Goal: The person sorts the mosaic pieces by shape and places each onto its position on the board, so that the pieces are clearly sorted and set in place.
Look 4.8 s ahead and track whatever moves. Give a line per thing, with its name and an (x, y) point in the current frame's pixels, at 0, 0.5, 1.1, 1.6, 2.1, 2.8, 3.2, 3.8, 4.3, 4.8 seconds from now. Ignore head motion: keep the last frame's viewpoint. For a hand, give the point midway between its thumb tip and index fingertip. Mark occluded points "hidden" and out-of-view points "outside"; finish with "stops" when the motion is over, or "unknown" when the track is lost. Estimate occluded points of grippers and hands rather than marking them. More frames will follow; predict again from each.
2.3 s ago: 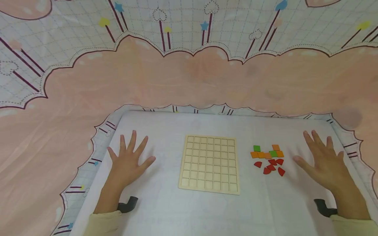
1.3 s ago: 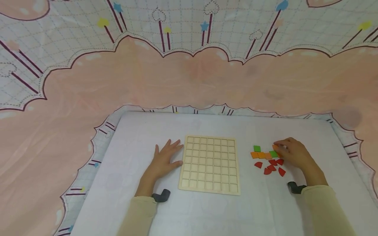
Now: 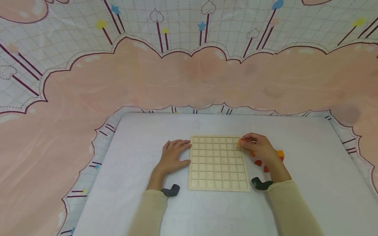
pale orange square tile: (242, 142) (215, 146) (197, 147) (196, 150) stops
right hand: (236, 141) (212, 145) (195, 145) (193, 149) (193, 150) (193, 151) (193, 151) (206, 147) (252, 149) (273, 148)

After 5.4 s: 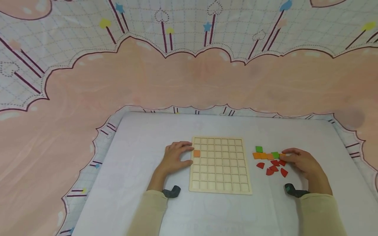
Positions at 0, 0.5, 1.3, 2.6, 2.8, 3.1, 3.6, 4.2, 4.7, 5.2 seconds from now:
bright orange square tile: (282, 156) (283, 157) (281, 157) (281, 158) (280, 156) (270, 155) (249, 153) (226, 155) (210, 154) (205, 154)
right hand: (276, 154) (279, 156) (276, 157) (276, 159) (274, 157) (266, 152) (246, 151) (224, 153) (209, 152) (203, 152)

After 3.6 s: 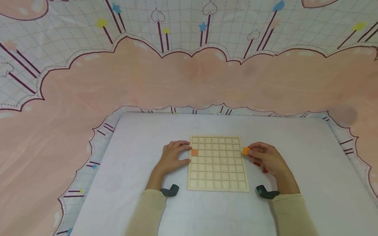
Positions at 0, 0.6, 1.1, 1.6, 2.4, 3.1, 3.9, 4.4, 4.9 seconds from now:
bright orange square tile: (246, 151) (223, 153) (208, 153) (203, 153) stops
right hand: (243, 149) (222, 151) (206, 151) (200, 151) (201, 151) (200, 152) (199, 151) (199, 152) (209, 148)

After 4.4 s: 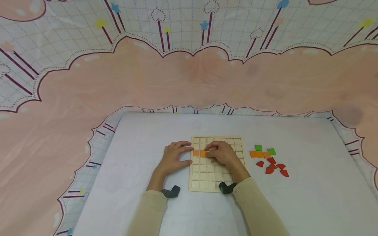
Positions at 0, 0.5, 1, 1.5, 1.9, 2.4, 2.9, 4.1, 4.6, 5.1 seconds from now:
green square tile: (272, 151) (272, 151) (272, 151) (272, 151) (271, 152) (272, 153) (272, 154) (234, 150) (219, 152) (212, 152)
right hand: (201, 153) (211, 149) (247, 144) (269, 147) (268, 150) (269, 153) (270, 152) (232, 148) (217, 151) (210, 150)

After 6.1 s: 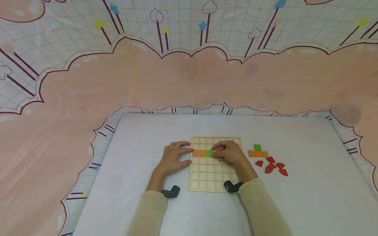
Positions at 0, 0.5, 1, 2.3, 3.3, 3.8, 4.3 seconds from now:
right hand: (208, 152) (208, 153) (208, 153) (255, 145) (261, 154) stops

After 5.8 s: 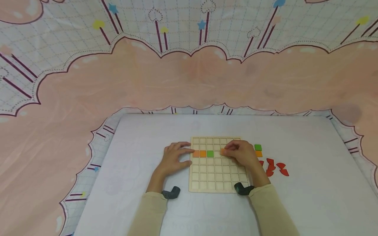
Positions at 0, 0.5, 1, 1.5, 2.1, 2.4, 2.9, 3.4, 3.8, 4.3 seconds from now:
right hand: (220, 150) (214, 152) (215, 152) (215, 152) (215, 153) (216, 153) (235, 147) (253, 145) (254, 148) (255, 149)

